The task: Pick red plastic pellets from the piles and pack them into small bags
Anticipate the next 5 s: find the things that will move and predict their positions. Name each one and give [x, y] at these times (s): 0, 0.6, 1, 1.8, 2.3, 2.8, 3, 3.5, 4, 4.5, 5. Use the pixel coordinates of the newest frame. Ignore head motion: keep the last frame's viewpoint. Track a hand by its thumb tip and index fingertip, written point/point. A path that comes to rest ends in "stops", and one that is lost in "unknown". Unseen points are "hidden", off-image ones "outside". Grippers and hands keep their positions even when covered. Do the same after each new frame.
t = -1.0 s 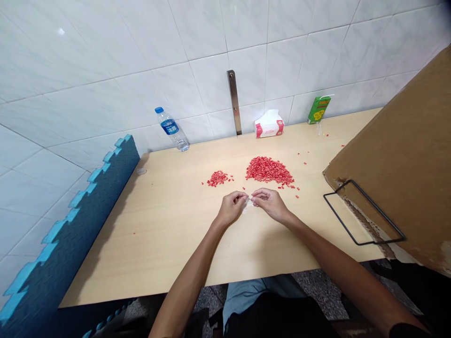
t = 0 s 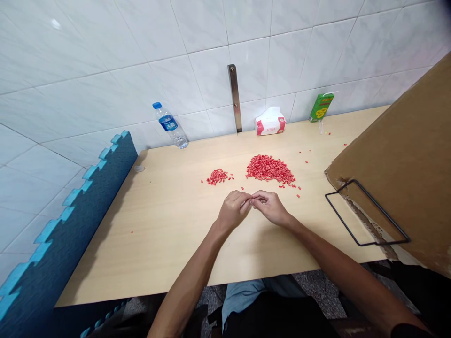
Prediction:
right hand: [251, 201]/[249, 201] [254, 197]/[250, 195] [257, 191]/[258, 199] [256, 192]/[257, 201] [257, 190]/[257, 200] [256, 192]/[257, 201] [256, 192]/[257, 201] [255, 194]/[257, 204] [256, 192]/[258, 201] stops

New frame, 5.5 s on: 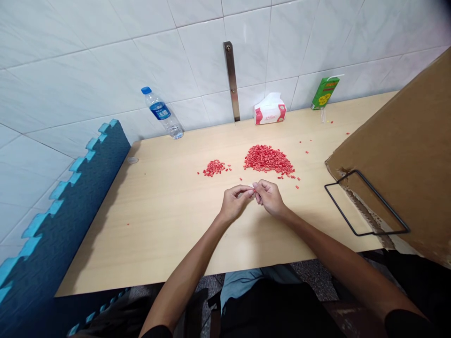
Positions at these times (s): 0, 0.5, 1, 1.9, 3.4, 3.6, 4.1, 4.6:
left hand: [254, 192]/[254, 192] [255, 193]/[253, 194] [238, 182]/[239, 182] [242, 181]/[242, 181] [246, 189]/[246, 191] [246, 188]/[246, 190] [249, 191]/[248, 192] [246, 188]/[249, 184]
right hand: [254, 183]/[257, 196] [253, 185]/[257, 197] [259, 180]/[257, 186] [279, 178]/[277, 181] [257, 183]/[257, 183] [255, 187]/[256, 183] [253, 191]/[251, 189] [251, 195]/[245, 190]

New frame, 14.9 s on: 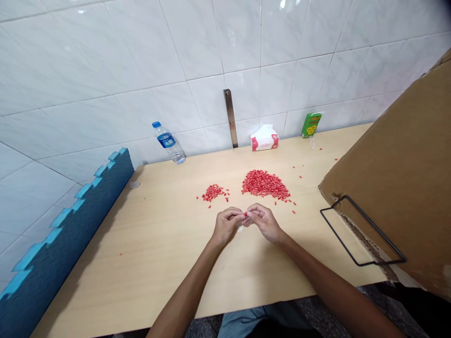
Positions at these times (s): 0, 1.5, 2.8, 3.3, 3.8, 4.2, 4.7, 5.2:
left hand: [246, 217]/[245, 216] [244, 227]/[240, 217] [238, 218]/[243, 216] [239, 216]/[243, 216] [241, 217]/[241, 214] [241, 218]/[240, 213] [240, 215]/[238, 214] [238, 210]/[240, 213]
right hand: [248, 213]/[247, 214] [273, 202]/[275, 201] unknown

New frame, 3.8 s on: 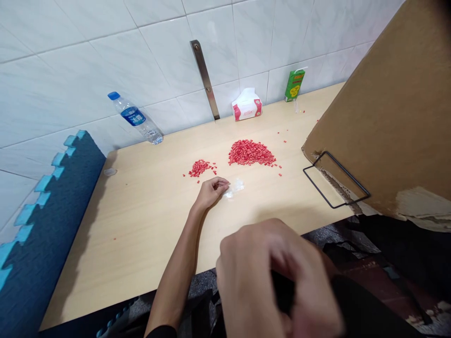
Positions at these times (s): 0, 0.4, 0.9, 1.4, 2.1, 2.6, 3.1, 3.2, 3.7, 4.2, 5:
right hand: outside/[232, 330] [235, 178]/[235, 175] [237, 174]/[237, 171] [236, 175]/[237, 173] [237, 184]/[228, 184] [237, 185]/[228, 183] [234, 182]/[230, 182] [233, 182]/[230, 182] [234, 182]/[230, 184] [232, 181]/[232, 181] [232, 178]/[230, 178]

